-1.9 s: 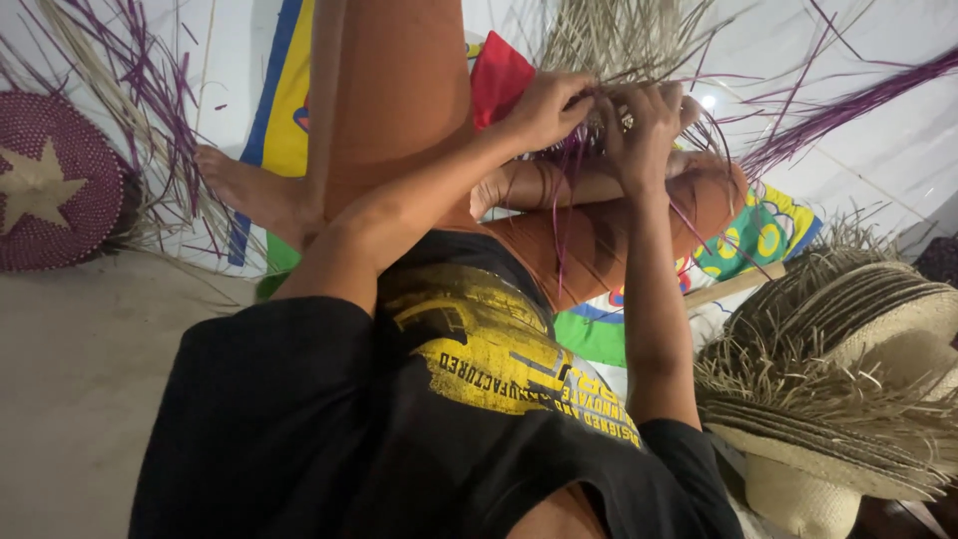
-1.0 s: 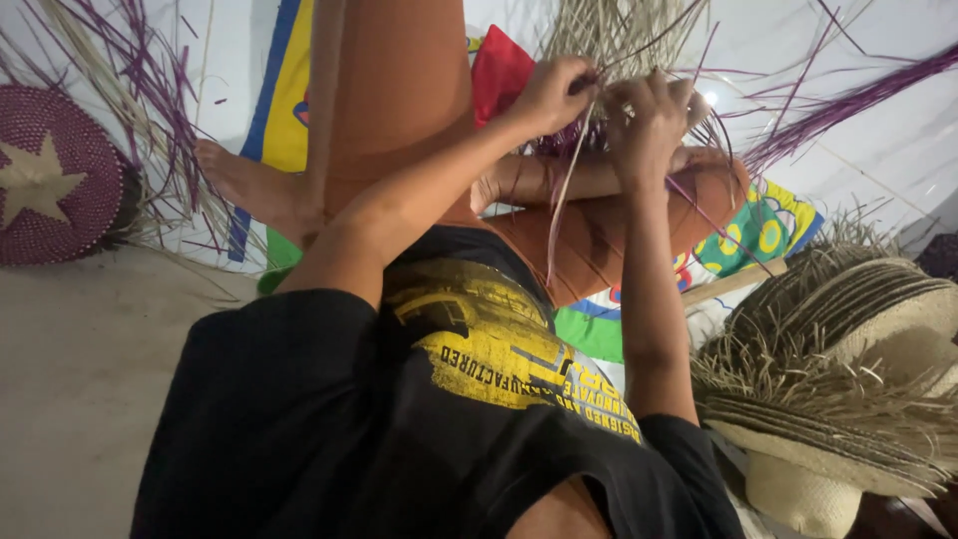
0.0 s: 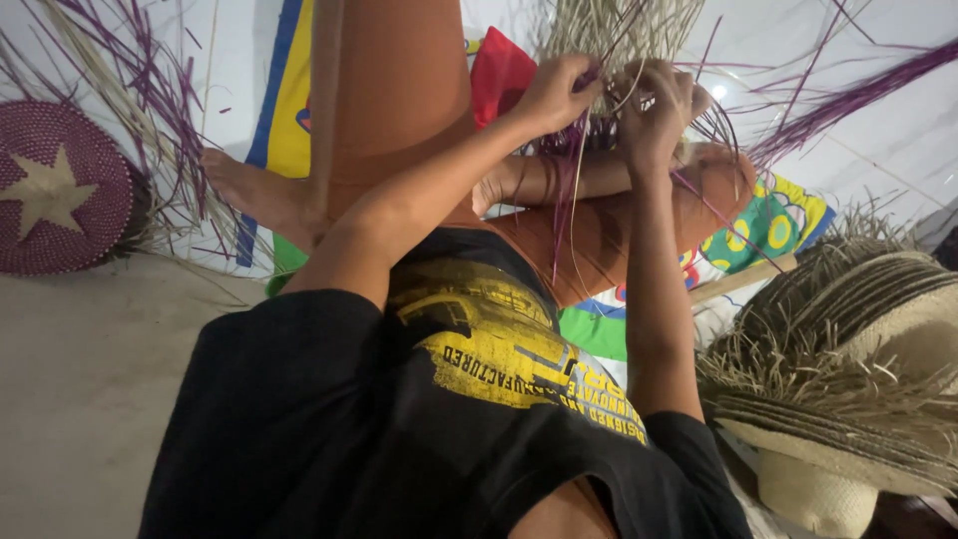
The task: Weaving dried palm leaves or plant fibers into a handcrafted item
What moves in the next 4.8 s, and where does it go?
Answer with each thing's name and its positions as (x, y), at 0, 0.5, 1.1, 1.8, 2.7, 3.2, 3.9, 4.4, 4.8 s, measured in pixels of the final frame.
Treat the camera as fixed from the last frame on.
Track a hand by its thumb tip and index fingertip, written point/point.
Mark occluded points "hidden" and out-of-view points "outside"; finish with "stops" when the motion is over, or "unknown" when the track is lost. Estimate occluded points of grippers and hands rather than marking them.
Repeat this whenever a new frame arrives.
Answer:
left hand: (598, 87)/(592, 87) (594, 90)/(597, 88) (606, 88)/(597, 88) (602, 94)/(594, 98) (606, 100)/(596, 97) (594, 98)/(600, 100) (597, 97)/(593, 100) (604, 104)/(596, 107) (609, 115)/(592, 115)
right hand: (615, 77)/(623, 74) (619, 72)/(632, 66) (611, 85)/(618, 84) (599, 138)/(594, 136) (614, 107)/(608, 115) (636, 91)/(627, 74) (638, 82)/(641, 86) (620, 67)/(627, 84) (630, 73)/(634, 69)

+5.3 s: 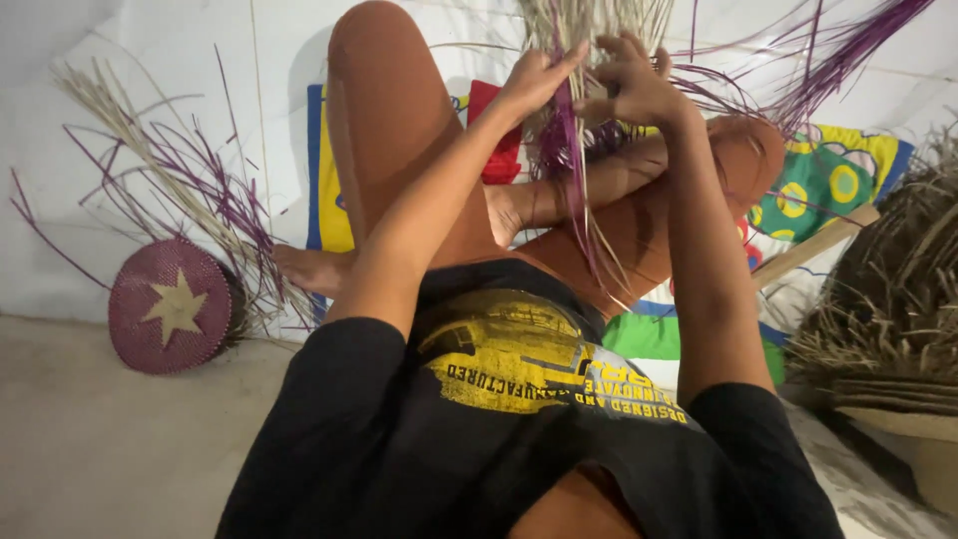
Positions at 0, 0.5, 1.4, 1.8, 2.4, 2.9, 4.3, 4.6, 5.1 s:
thin purple fiber strand: hidden hidden hidden hidden hidden hidden hidden (846, 36) (869, 43)
left hand: (584, 53)/(550, 87) (559, 118)/(550, 112) (566, 122)/(569, 94) (570, 112)/(558, 106) (588, 104)/(576, 78) (596, 81)/(563, 116) (594, 45)/(563, 88) (551, 93)/(555, 103) (597, 183)/(595, 140)
right hand: (578, 117)/(591, 92) (583, 118)/(614, 112) (594, 123)/(614, 116) (595, 117)/(604, 76) (602, 82)/(627, 47) (573, 158)/(584, 149) (781, 49)/(795, 26) (785, 88)/(803, 98) (866, 61)/(890, 58)

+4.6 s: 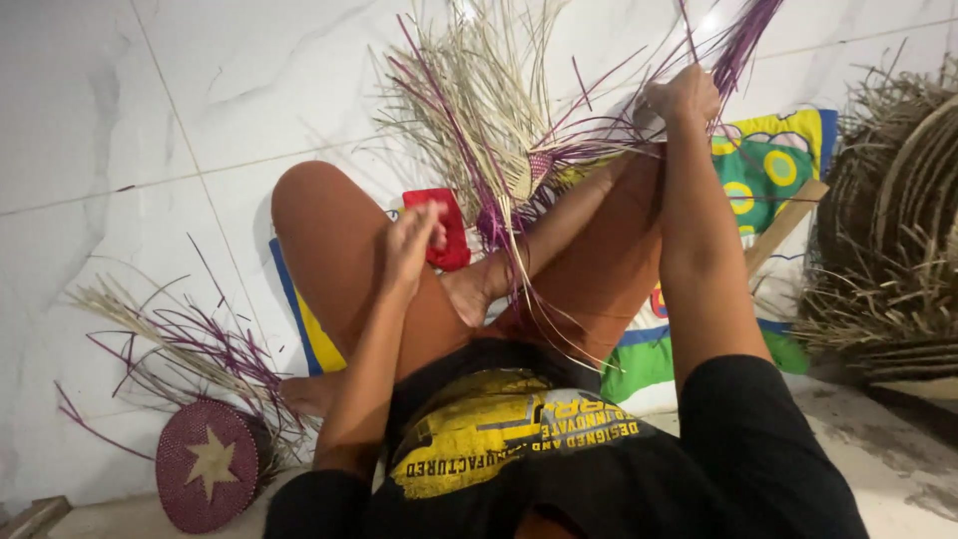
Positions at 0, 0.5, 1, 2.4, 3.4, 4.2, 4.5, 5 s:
thin purple fiber strand: (689, 37) (683, 59) (507, 257) hidden hidden hidden hidden hidden
thin purple fiber strand: hidden hidden hidden hidden hidden (724, 112) (768, 218) (742, 160)
left hand: (432, 208)/(444, 209) (496, 268)/(481, 233) (502, 277)/(501, 267) (426, 367)/(430, 364) (549, 336)/(557, 323) (549, 336)/(557, 324) (556, 339)/(563, 327) (559, 330)/(569, 316)
right hand: (660, 96)/(681, 96) (688, 74)/(708, 63) (511, 253)/(529, 240) (690, 128)/(694, 127) (826, 321)/(812, 320) (719, 130)/(717, 132) (697, 136)/(706, 150) (730, 169)/(756, 147)

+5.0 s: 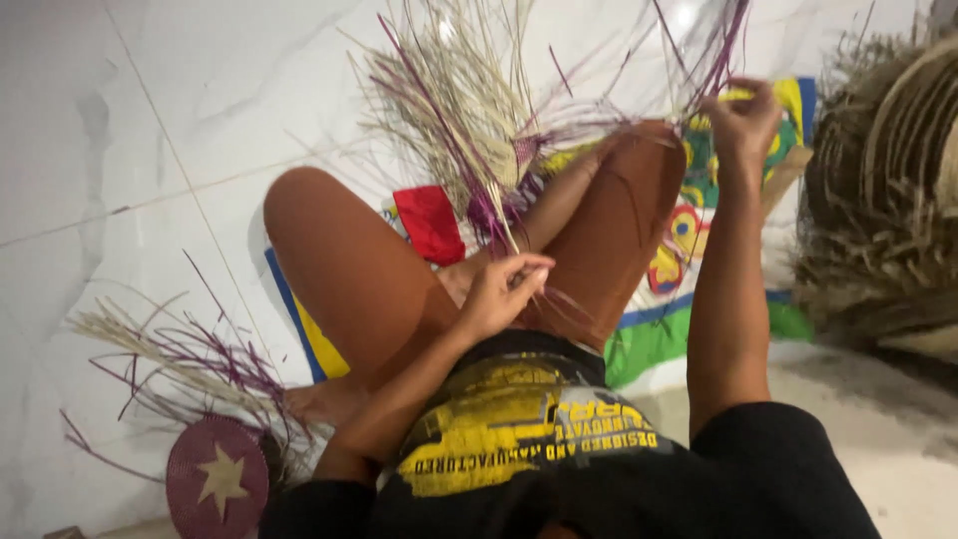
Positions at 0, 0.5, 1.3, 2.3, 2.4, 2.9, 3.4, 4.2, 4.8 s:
thin purple fiber strand: (718, 99) (725, 147) (528, 225) (634, 106) (639, 91) (557, 152) (454, 229) (457, 210) (590, 215)
left hand: (542, 279)/(551, 265) (547, 260)/(554, 246) (517, 252)/(524, 247) (419, 299)/(421, 302) (400, 308)/(400, 310) (347, 289)/(350, 282) (436, 224)/(442, 224) (417, 257)/(418, 258) (423, 281)/(426, 274)
right hand: (707, 109)/(731, 84) (758, 119)/(759, 111) (542, 204)/(542, 188) (592, 168)/(605, 166) (665, 141)/(671, 142) (781, 168)/(783, 159) (448, 227)/(454, 225) (462, 204)/(464, 198) (659, 121)/(661, 111)

